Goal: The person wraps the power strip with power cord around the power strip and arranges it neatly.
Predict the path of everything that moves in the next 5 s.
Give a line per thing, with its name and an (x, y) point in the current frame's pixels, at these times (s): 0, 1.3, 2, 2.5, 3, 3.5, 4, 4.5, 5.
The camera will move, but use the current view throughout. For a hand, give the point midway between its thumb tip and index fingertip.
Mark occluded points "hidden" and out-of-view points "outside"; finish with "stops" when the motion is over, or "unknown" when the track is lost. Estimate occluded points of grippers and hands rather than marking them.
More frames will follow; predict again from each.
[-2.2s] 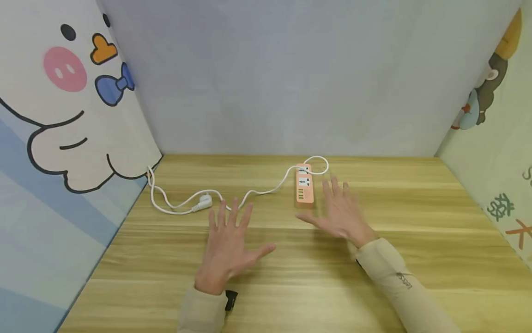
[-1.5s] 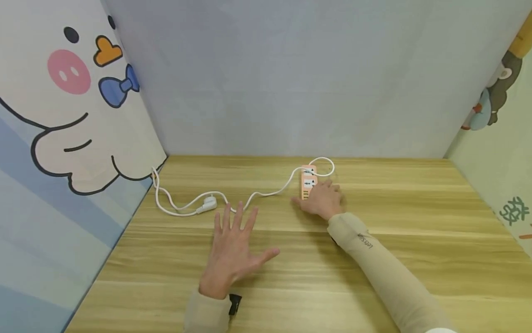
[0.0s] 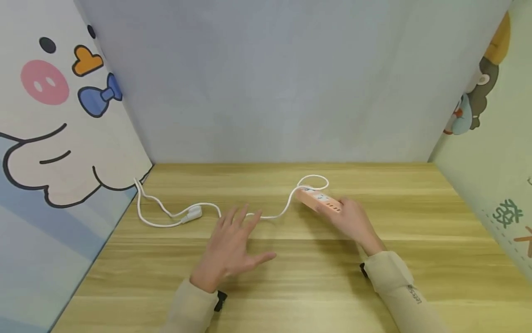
pink power strip with white cord: (320, 200) (359, 161) (351, 197) (341, 218) (332, 238) (330, 246) (326, 246) (323, 238) (321, 223)
left hand: (264, 226) (268, 219) (268, 215) (263, 203) (266, 201) (263, 200) (261, 198) (265, 200) (267, 202)
right hand: (318, 204) (357, 174) (354, 199) (345, 215) (338, 234) (337, 240) (332, 246) (328, 240) (322, 228)

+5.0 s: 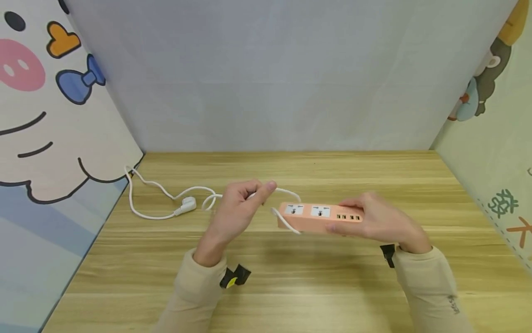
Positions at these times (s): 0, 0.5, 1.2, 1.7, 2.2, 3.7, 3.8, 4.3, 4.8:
pink power strip with white cord: (322, 217) (326, 198) (334, 185) (338, 179) (340, 175) (335, 196) (334, 197) (330, 204) (325, 211)
left hand: (265, 195) (269, 199) (281, 209) (285, 214) (281, 218) (269, 212) (268, 209) (262, 202) (255, 199)
right hand: (323, 221) (324, 201) (332, 193) (339, 188) (341, 181) (336, 199) (336, 200) (332, 205) (326, 214)

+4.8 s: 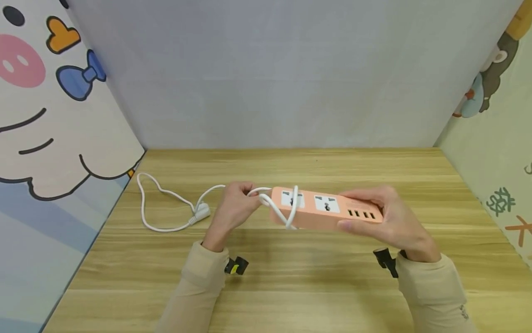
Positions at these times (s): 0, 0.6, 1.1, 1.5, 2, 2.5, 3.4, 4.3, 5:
pink power strip with white cord: (327, 209) (322, 220) (318, 225) (314, 231) (311, 233) (305, 234) (306, 217) (307, 199) (311, 193)
left hand: (256, 196) (258, 194) (259, 194) (260, 195) (263, 195) (262, 197) (274, 198) (282, 207) (281, 215)
right hand: (328, 211) (325, 221) (320, 226) (316, 232) (314, 236) (307, 235) (308, 224) (310, 209) (316, 203)

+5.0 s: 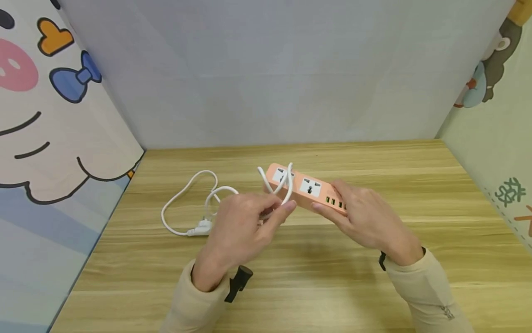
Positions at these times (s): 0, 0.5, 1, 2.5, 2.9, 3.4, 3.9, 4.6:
pink power strip with white cord: (310, 191) (317, 185) (333, 172) (343, 166) (343, 168) (339, 173) (334, 180) (319, 198)
left hand: (280, 213) (283, 216) (284, 219) (274, 208) (274, 208) (272, 208) (265, 203) (257, 196)
right hand: (315, 200) (322, 195) (338, 182) (347, 177) (346, 179) (343, 183) (337, 189) (326, 207)

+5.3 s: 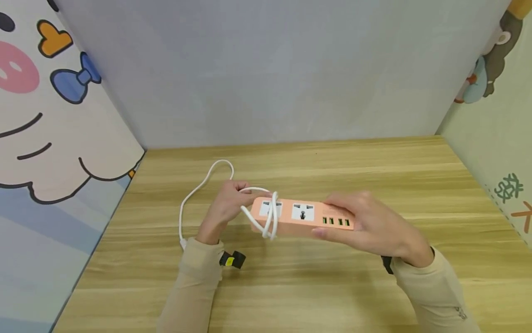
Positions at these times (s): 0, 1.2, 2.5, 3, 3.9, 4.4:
pink power strip with white cord: (303, 217) (299, 234) (305, 207) (306, 201) (311, 188) (320, 178)
left hand: (251, 196) (264, 198) (275, 198) (274, 201) (275, 209) (278, 218)
right hand: (311, 223) (307, 239) (312, 216) (312, 211) (317, 199) (324, 189)

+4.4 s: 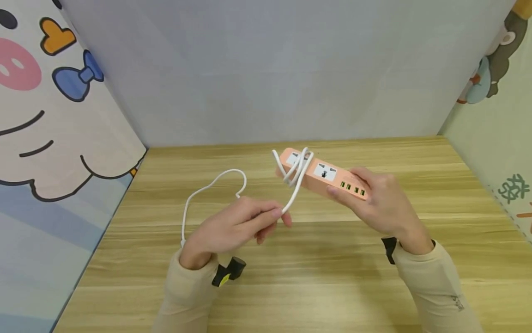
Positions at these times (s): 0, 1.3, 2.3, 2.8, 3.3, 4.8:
pink power strip with white cord: (324, 177) (333, 179) (319, 197) (313, 202) (313, 207) (316, 219)
left hand: (281, 217) (271, 215) (257, 200) (257, 183) (252, 185) (252, 187)
right hand: (328, 188) (338, 190) (325, 204) (319, 210) (318, 216) (318, 226)

